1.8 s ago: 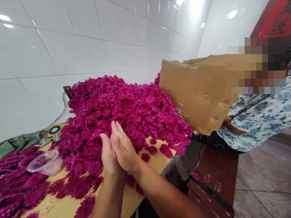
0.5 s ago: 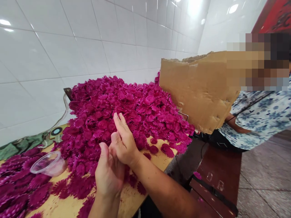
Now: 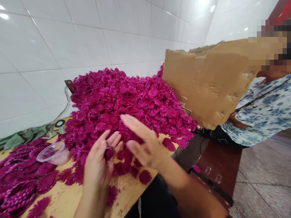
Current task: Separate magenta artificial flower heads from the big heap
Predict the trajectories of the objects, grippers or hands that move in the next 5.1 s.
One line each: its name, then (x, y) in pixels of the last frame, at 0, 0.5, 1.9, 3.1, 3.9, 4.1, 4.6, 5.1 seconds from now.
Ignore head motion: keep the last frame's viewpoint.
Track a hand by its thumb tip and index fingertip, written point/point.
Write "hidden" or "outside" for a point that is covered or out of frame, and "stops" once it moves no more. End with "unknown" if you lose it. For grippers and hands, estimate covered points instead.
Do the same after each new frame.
stack of magenta flower heads: (109, 153) (112, 193) (119, 159) (120, 162) (114, 162) (113, 162) (114, 163) (106, 164)
left hand: (107, 136)/(109, 132) (119, 194)/(116, 191) (122, 156)/(120, 146) (118, 154)/(119, 163) (115, 162)/(118, 162) (115, 160)/(116, 166) (119, 161)/(118, 165) (115, 158)/(113, 163)
right hand: (129, 146)/(120, 120) (143, 173)/(148, 146) (129, 157)/(129, 148) (119, 166)/(117, 158) (120, 159)/(121, 158) (117, 162)/(116, 158) (122, 155)/(121, 160) (118, 147)/(120, 146)

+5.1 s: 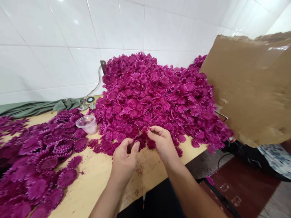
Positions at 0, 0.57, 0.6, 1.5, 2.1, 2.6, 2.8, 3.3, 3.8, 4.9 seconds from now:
left hand: (142, 143)/(137, 147) (133, 145)/(132, 145) (133, 144)/(133, 145) (138, 141)/(137, 138) (140, 141)/(140, 139) (143, 144)/(141, 138) (141, 145)/(138, 139) (137, 139)/(137, 143) (136, 147)/(133, 139) (137, 144)/(133, 151)
right hand: (145, 134)/(146, 133) (143, 137)/(146, 135) (141, 139)/(145, 137) (149, 134)/(151, 140) (147, 134)/(150, 122) (141, 141)/(134, 141) (152, 126)/(148, 129) (135, 146)/(134, 143) (165, 117)/(162, 115) (145, 125)/(148, 128)

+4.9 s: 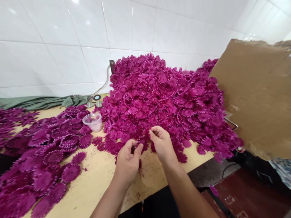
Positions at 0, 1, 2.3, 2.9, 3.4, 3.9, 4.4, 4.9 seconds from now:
stack of magenta flower heads: (135, 148) (136, 148) (137, 147) (138, 150) (138, 147) (139, 151) (141, 145) (141, 148)
left hand: (142, 146)/(138, 152) (140, 146)/(137, 148) (145, 144)/(142, 147) (140, 139)/(138, 151) (141, 144)/(134, 154) (146, 148)/(142, 156) (143, 145)/(142, 150) (145, 149)/(145, 154)
right hand: (151, 127)/(153, 130) (153, 132)/(152, 138) (147, 134)/(146, 139) (141, 146)/(138, 146) (158, 130)/(157, 121) (149, 137)/(149, 139) (153, 136)/(151, 133) (150, 138)/(146, 140)

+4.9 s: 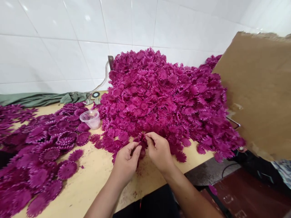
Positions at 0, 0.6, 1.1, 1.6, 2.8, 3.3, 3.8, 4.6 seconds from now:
stack of magenta flower heads: (139, 146) (138, 148) (135, 146) (134, 144) (121, 133) (142, 146) (119, 135) (139, 146)
left hand: (142, 147)/(143, 153) (137, 147)/(142, 147) (138, 143)/(140, 148) (139, 141)/(139, 149) (127, 127)/(128, 125) (149, 147)/(148, 140) (123, 128)/(121, 133) (150, 147)/(146, 144)
right hand: (148, 136)/(144, 139) (142, 143)/(138, 143) (150, 128)/(152, 137) (150, 126)/(151, 133) (158, 140)/(157, 148) (152, 141)/(156, 149) (155, 143)/(162, 152) (146, 138)/(147, 139)

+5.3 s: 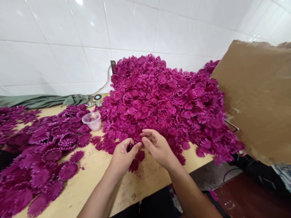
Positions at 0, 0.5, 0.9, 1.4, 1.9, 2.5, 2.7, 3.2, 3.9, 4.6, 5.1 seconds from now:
stack of magenta flower heads: (132, 147) (135, 145) (131, 147) (131, 147) (130, 148) (125, 144) (131, 145) (140, 146) (136, 143) (137, 145) (129, 145)
left hand: (141, 143)/(133, 150) (143, 143)/(142, 145) (139, 143)/(133, 150) (138, 141)/(132, 150) (139, 143)/(131, 152) (134, 138)/(130, 145) (140, 142)/(136, 134) (146, 142)/(146, 150) (145, 141)/(140, 150) (143, 145)/(139, 153) (137, 144)/(133, 152)
right hand: (143, 139)/(142, 134) (141, 142)/(141, 141) (139, 143)/(139, 137) (140, 141)/(138, 140) (139, 143)/(138, 140) (161, 128)/(162, 131) (155, 133)/(156, 136) (153, 132)/(155, 135) (140, 146)/(139, 140) (139, 147)/(142, 148) (170, 122)/(172, 124)

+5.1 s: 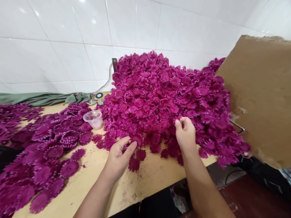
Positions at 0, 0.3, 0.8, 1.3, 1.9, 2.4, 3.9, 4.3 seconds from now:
stack of magenta flower heads: (130, 144) (137, 145) (138, 147) (137, 145) (139, 147) (144, 145) (137, 146) (141, 147)
left hand: (139, 143)/(134, 152) (146, 143)/(138, 153) (144, 141)/(139, 154) (146, 142)/(144, 138) (146, 136)/(139, 151) (153, 146)/(151, 149) (143, 146)/(143, 145) (144, 140)/(139, 151)
right hand: (172, 121)/(175, 123) (146, 141)/(144, 140) (138, 149)/(141, 148) (169, 131)/(167, 125) (143, 144)/(142, 139) (147, 138)/(143, 142) (176, 124)/(175, 118) (143, 148)/(143, 147)

